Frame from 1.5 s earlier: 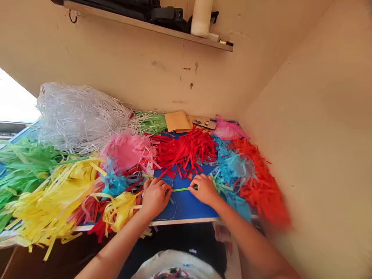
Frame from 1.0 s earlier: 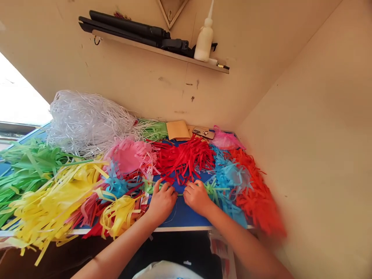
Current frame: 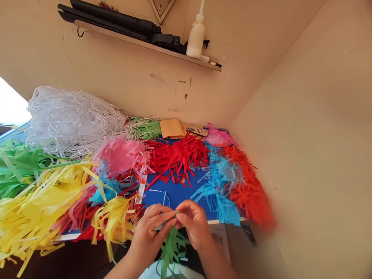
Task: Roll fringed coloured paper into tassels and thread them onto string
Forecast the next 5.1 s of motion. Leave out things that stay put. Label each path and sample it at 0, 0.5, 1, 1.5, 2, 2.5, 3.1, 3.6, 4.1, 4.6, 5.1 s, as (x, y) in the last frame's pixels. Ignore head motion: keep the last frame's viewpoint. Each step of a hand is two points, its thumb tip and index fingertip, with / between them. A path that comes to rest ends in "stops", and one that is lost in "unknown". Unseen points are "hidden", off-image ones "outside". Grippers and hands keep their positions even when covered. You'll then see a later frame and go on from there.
green fringed paper tassel: (173, 244) (162, 250) (161, 240) (148, 250) (144, 246) (145, 234) (135, 235) (140, 239) (140, 249) (132, 197) (132, 197)
white garland string: (161, 192) (161, 192) (161, 192) (161, 192) (161, 192) (161, 192) (159, 192) (157, 209) (158, 204) (165, 203) (169, 183)
left hand: (176, 220)/(180, 215) (167, 208)/(165, 215) (171, 212)/(171, 211) (166, 216)/(169, 218) (164, 219)/(166, 217) (157, 218)/(157, 220) (144, 208)/(143, 204) (150, 209)/(148, 206) (159, 215)/(157, 214) (154, 206)/(160, 198) (157, 198)/(158, 187)
right hand: (175, 217)/(176, 214) (209, 180)/(203, 178) (190, 189)/(185, 189) (171, 214)/(169, 208) (169, 217)/(170, 220) (161, 216)/(159, 221) (161, 195)/(161, 199) (159, 217)/(162, 221) (154, 216)/(154, 212) (178, 193)/(175, 192) (218, 168)/(215, 168)

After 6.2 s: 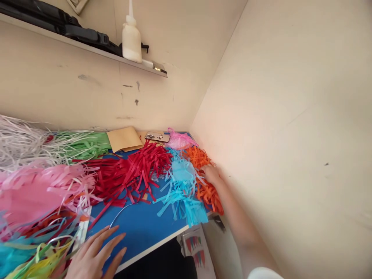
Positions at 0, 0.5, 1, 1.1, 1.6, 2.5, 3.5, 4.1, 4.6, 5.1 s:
orange fringed paper tassel: hidden (207, 181) (215, 172) (206, 169) (131, 214) (110, 239) (128, 235) (128, 235) (128, 229) (130, 231)
left hand: (123, 253)/(124, 236) (128, 254)/(128, 236) (128, 246)/(130, 230) (134, 232)/(137, 218) (111, 218)/(117, 214) (90, 257)/(111, 232) (109, 241)/(108, 243) (109, 238)/(105, 249) (114, 251)/(118, 248) (116, 251)/(117, 244)
right hand: (202, 172)/(200, 171) (200, 170)/(200, 169) (213, 150)/(211, 146) (196, 159)/(193, 157) (128, 228)/(133, 209) outside/(36, 262) (140, 220)/(144, 229) (137, 217)/(144, 223) (140, 232)/(142, 231) (143, 227)/(145, 228)

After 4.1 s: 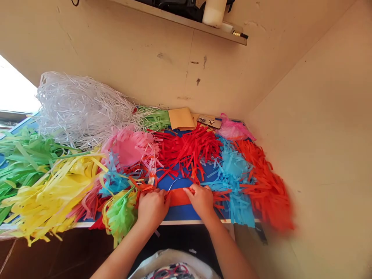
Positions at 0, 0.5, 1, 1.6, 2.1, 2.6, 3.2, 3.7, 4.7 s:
orange fringed paper tassel: (179, 197) (181, 193) (182, 195) (181, 194) (182, 195) (181, 195) (183, 194) stops
left hand: (168, 193)/(164, 199) (171, 205)/(173, 204) (172, 205)/(173, 201) (168, 194)/(165, 200) (169, 191)/(171, 192) (175, 196)/(177, 199) (173, 191)/(170, 194) (180, 194)/(182, 196) (180, 195)/(184, 195)
right hand: (186, 187)/(191, 193) (189, 200)/(190, 200) (191, 197)/(193, 199) (194, 189)/(197, 195) (193, 191)/(193, 187) (188, 198)/(184, 196) (196, 190)/(199, 192) (187, 195)/(188, 193) (193, 192)/(192, 196)

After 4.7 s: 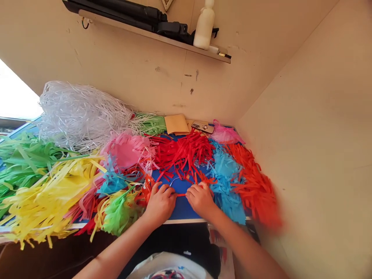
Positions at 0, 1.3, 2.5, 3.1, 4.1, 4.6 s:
orange fringed paper tassel: (181, 195) (171, 226) (168, 223) (165, 222) stops
left hand: (175, 196)/(178, 196) (176, 213)/(177, 216) (174, 217)/(176, 221) (169, 217)/(172, 217) (166, 217)/(168, 217) (163, 219)/(166, 219)
right hand: (187, 193)/(187, 197) (200, 166)/(199, 166) (179, 216)/(180, 216) (175, 219)/(175, 214) (173, 215)/(172, 215) (170, 216)/(170, 216)

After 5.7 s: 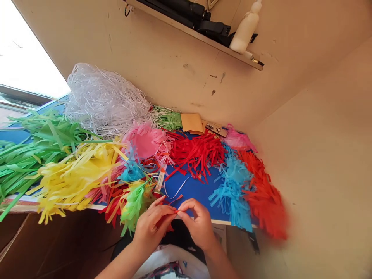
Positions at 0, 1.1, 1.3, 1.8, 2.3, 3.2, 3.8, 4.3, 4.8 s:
orange fringed paper tassel: (173, 219) (166, 227) (177, 227) (179, 226) (178, 231) (188, 228) (187, 230) (179, 228) (142, 186)
white garland string: (177, 191) (177, 191) (177, 193) (178, 199) (180, 200) (175, 196) (185, 202) (188, 195) (186, 182)
left hand: (174, 214)/(175, 215) (171, 200)/(170, 198) (179, 202)/(175, 200) (173, 197)/(171, 194) (175, 198)/(171, 197) (181, 206)/(178, 204) (179, 205)/(177, 201) (183, 209)/(181, 207) (157, 186)/(161, 174)
right hand: (180, 212)/(181, 213) (190, 181)/(187, 185) (183, 180)/(183, 181) (184, 200)/(183, 205) (186, 197)/(186, 202) (181, 199)/(176, 203) (186, 204)/(181, 211) (182, 204)/(175, 200) (220, 175)/(219, 169)

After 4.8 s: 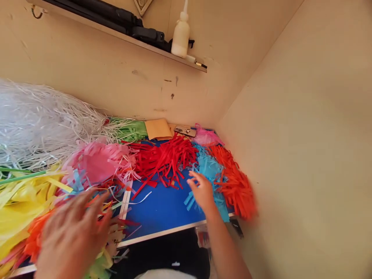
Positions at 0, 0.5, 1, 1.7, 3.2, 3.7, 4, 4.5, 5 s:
light blue fringed paper sheet: (208, 169) (211, 166) (157, 195) (155, 200) (163, 203) (162, 201) (163, 200) (166, 196) (162, 197)
left hand: (114, 213)/(118, 196) (145, 219)/(146, 208) (155, 210)/(164, 199) (139, 211)/(147, 205) (154, 204)/(153, 208) (153, 199)/(151, 203) (153, 200)/(154, 198) (157, 206)/(159, 206) (152, 198)/(151, 204)
right hand: (189, 177)/(188, 171) (225, 157)/(223, 157) (161, 213)/(152, 213) (126, 260)/(130, 211) (172, 200)/(170, 202) (169, 193)/(171, 196) (174, 189)/(176, 190) (173, 200)/(170, 199) (172, 191)/(174, 194)

